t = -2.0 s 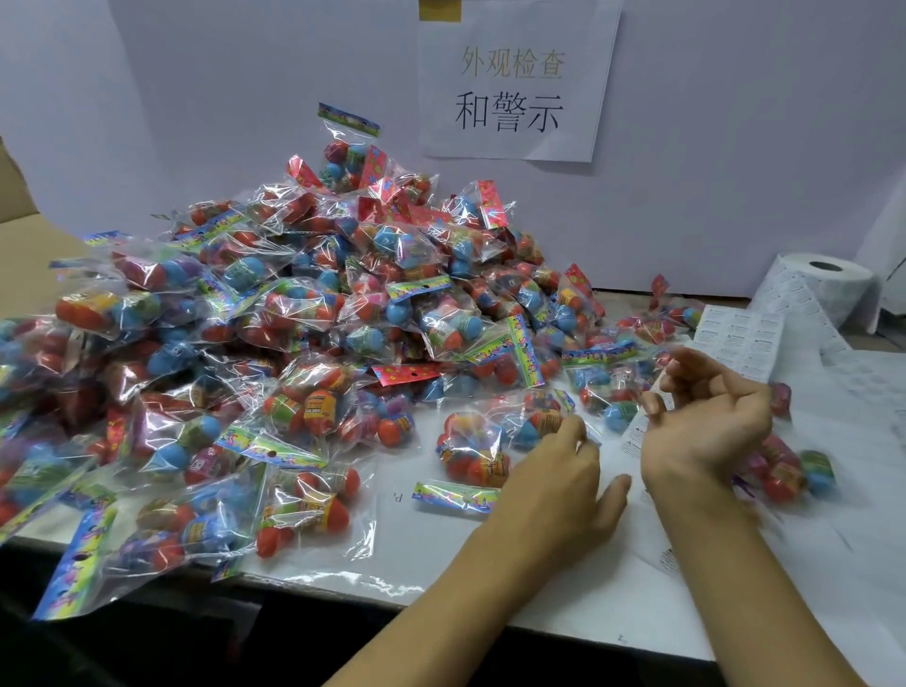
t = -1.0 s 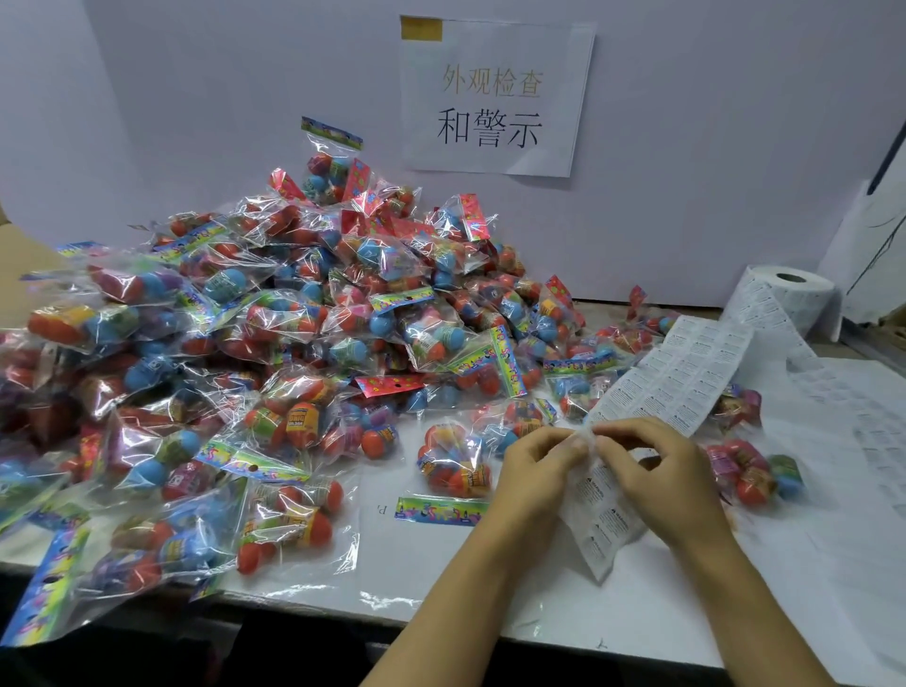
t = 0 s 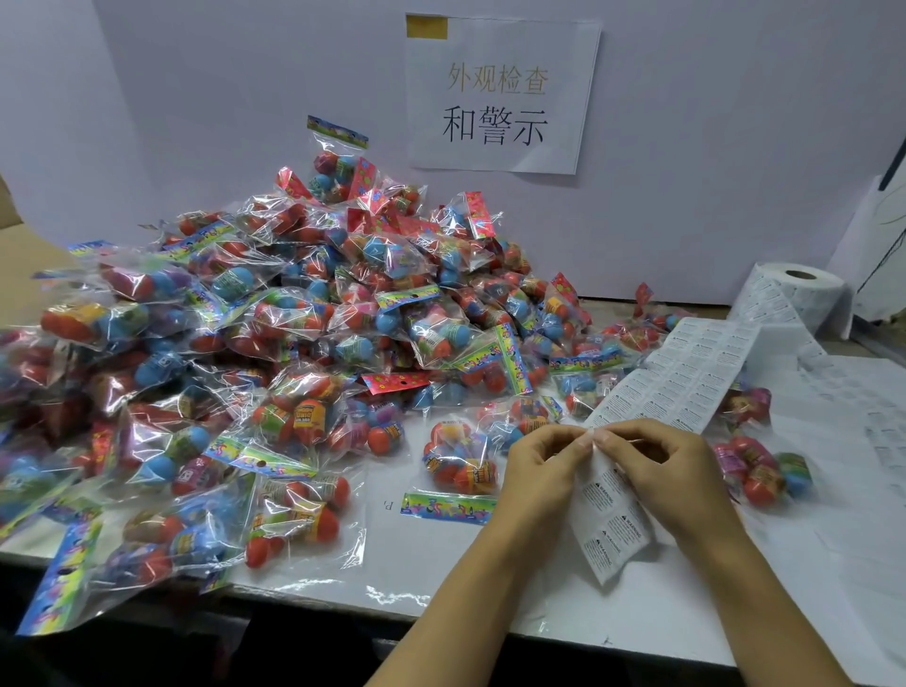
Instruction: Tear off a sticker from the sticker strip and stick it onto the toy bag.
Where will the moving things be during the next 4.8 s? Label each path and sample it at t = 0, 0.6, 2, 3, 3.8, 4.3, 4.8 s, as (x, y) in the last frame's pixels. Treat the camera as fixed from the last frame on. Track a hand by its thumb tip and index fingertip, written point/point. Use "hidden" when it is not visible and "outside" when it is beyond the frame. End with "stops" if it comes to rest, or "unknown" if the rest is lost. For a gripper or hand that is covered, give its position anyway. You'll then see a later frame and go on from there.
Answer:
small white warning sticker: (586, 428) (615, 411) hidden hidden (578, 406) (522, 384) (567, 382)
clear bag of toy eggs: (459, 460) (459, 460) (459, 460) (464, 474) (464, 419) (461, 444) (475, 424)
left hand: (593, 438)/(604, 443) (597, 440)/(607, 444) (565, 408)/(584, 419) (460, 462)/(524, 429) (460, 398)/(467, 401) (457, 401)/(465, 417) (485, 454)/(469, 413)
right hand: (596, 436)/(595, 436) (600, 433)/(596, 441) (594, 431)/(595, 430) (611, 418)/(619, 404) (578, 418)/(582, 418) (475, 431)/(521, 384) (524, 394)/(559, 382)

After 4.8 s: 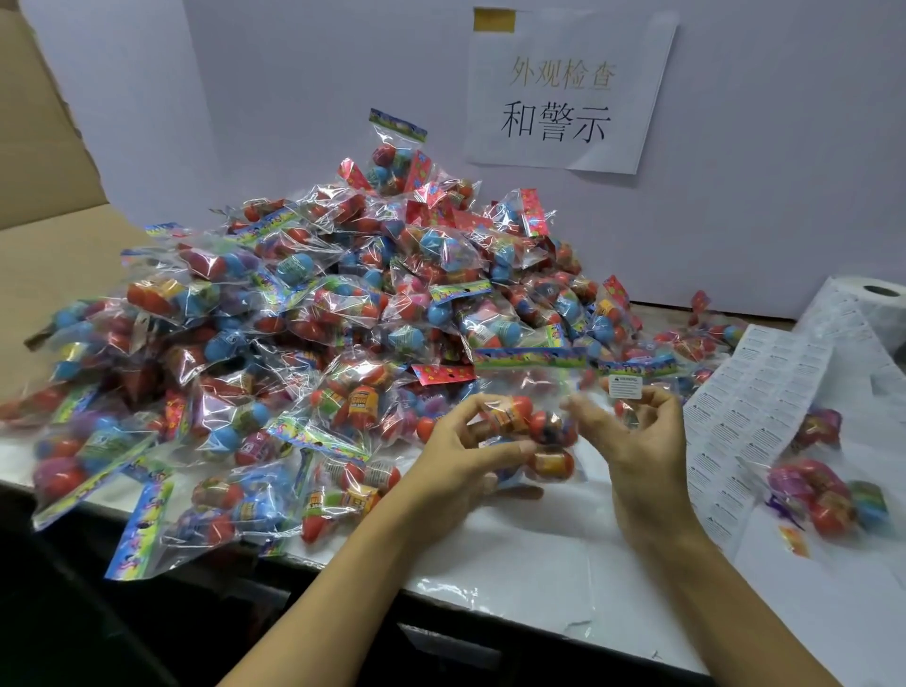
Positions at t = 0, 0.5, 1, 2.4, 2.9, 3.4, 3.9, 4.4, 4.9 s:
small white warning sticker: (624, 387) (535, 427) (534, 428) (535, 432) (532, 444) (529, 426) (529, 429) (528, 445) (524, 440)
clear bag of toy eggs: (527, 422) (507, 394) stops
left hand: (535, 453)/(519, 410) (522, 433)/(503, 391) (511, 425)/(501, 390) (525, 434)/(503, 390) (523, 439)/(504, 395) (529, 440)/(505, 394) (516, 433)/(507, 395) (512, 438)/(510, 407) (520, 438)/(509, 396)
right hand: (579, 396)/(615, 387) (550, 437)/(544, 438) (546, 436)/(550, 447) (551, 413)/(542, 408) (545, 431)/(535, 419) (537, 437)/(529, 421) (555, 424)/(536, 420) (549, 430)/(536, 427) (539, 429)/(536, 415)

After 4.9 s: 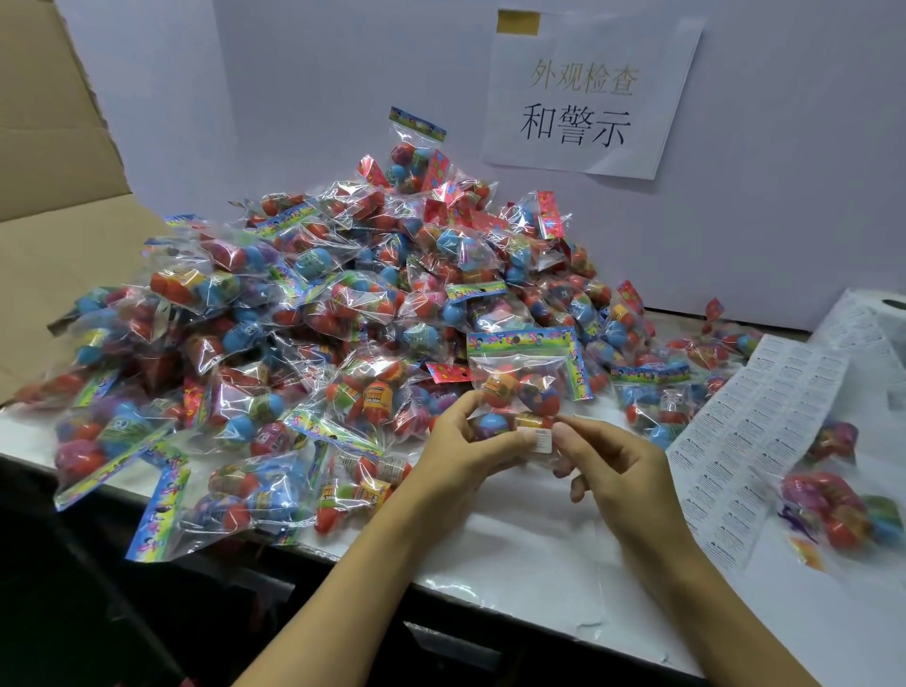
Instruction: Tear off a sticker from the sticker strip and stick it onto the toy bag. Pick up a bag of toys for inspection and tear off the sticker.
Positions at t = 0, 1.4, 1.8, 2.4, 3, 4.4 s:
clear bag of toy eggs: hidden (520, 425) (520, 425) (520, 425) (525, 439) (523, 449)

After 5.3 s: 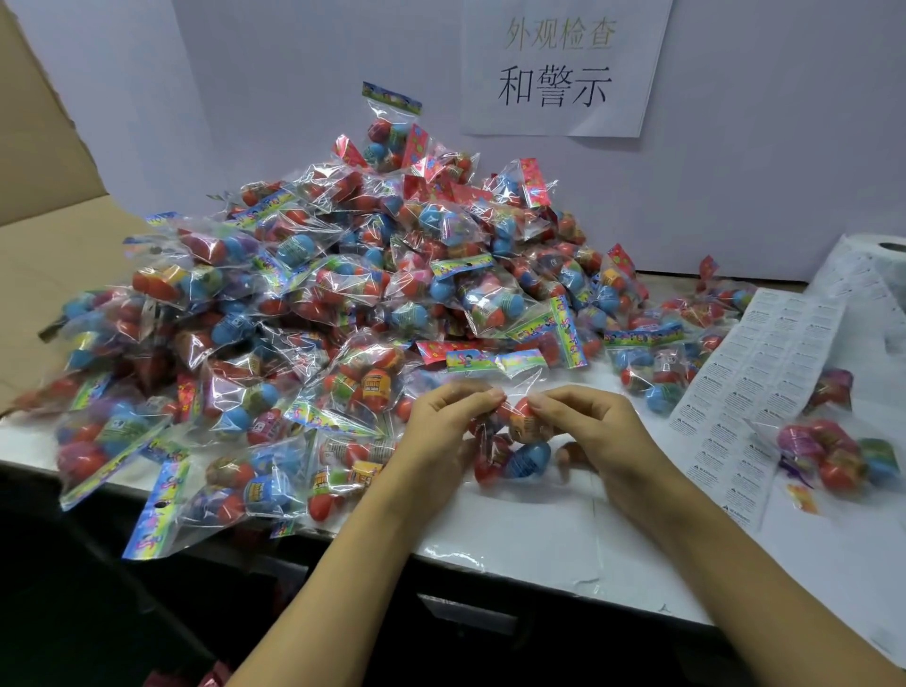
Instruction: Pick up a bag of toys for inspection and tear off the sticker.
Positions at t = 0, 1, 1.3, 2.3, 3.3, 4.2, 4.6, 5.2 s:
clear bag of toy eggs: (510, 432) (526, 367) (528, 375) (517, 444) (523, 440) (540, 451) (558, 445) (532, 432)
left hand: (504, 394)/(506, 398) (484, 372)/(501, 376) (492, 415)/(496, 338) (475, 352)/(517, 385) (485, 368)/(507, 381) (512, 402)/(528, 403) (485, 380)/(496, 394) (493, 388)/(513, 390)
right hand: (531, 397)/(521, 410) (536, 404)/(542, 366) (538, 409)/(537, 384) (552, 385)/(538, 394) (565, 372)/(548, 379) (547, 390)/(526, 400) (559, 385)/(560, 400) (587, 365)/(577, 377)

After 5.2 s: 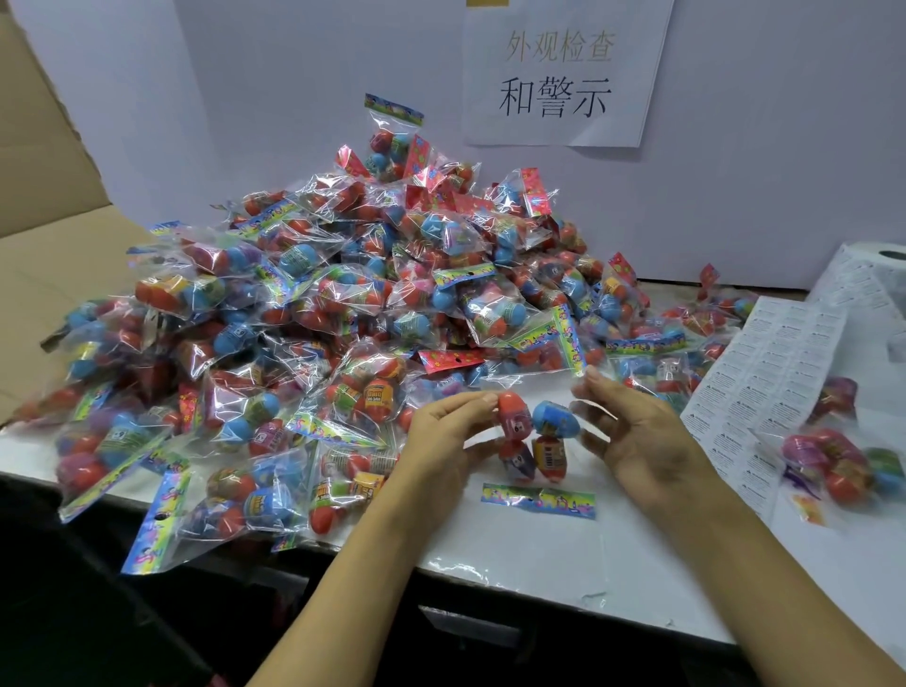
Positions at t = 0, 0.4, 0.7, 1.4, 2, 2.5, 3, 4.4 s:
clear bag of toy eggs: (535, 442) (525, 439) (523, 438) (519, 424) (537, 433) (532, 444) (528, 443) (535, 459)
left hand: (496, 398)/(516, 400) (489, 393)/(506, 395) (488, 391)/(506, 395) (478, 384)/(497, 389) (500, 381)/(507, 400) (484, 376)/(510, 404) (487, 389)/(503, 394) (504, 394)/(510, 379)
right hand: (591, 375)/(581, 387) (606, 366)/(595, 387) (583, 386)/(562, 386) (551, 393)/(552, 390) (532, 419)/(527, 395) (557, 389)/(553, 399) (557, 389)/(556, 402) (549, 406)/(532, 412)

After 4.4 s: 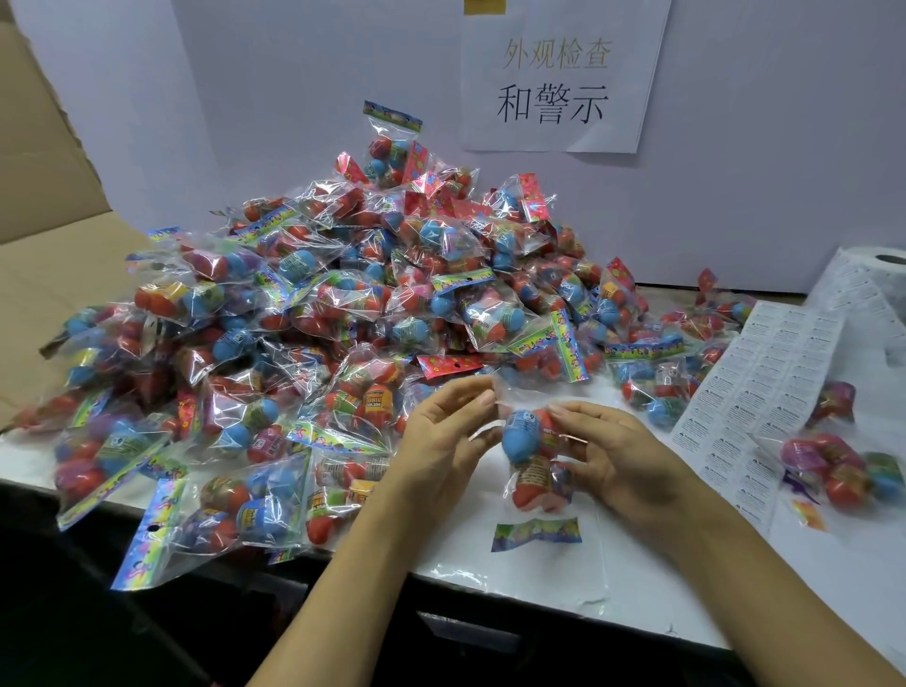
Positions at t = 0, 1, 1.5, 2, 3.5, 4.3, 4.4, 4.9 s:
clear bag of toy eggs: (534, 465) (516, 458) (522, 452) (521, 450) (526, 409) (534, 433) (528, 442) (533, 452)
left hand: (502, 400)/(508, 384) (512, 401)/(506, 406) (481, 382)/(502, 391) (486, 393)/(503, 393) (473, 401)/(478, 381) (518, 425)/(522, 412) (528, 420)/(523, 414) (535, 423)/(527, 424)
right hand: (548, 412)/(530, 417) (549, 409)/(555, 414) (560, 399)/(564, 406) (563, 399)/(559, 402) (553, 415)/(552, 390) (557, 392)/(536, 408) (545, 403)/(534, 422) (537, 411)/(529, 428)

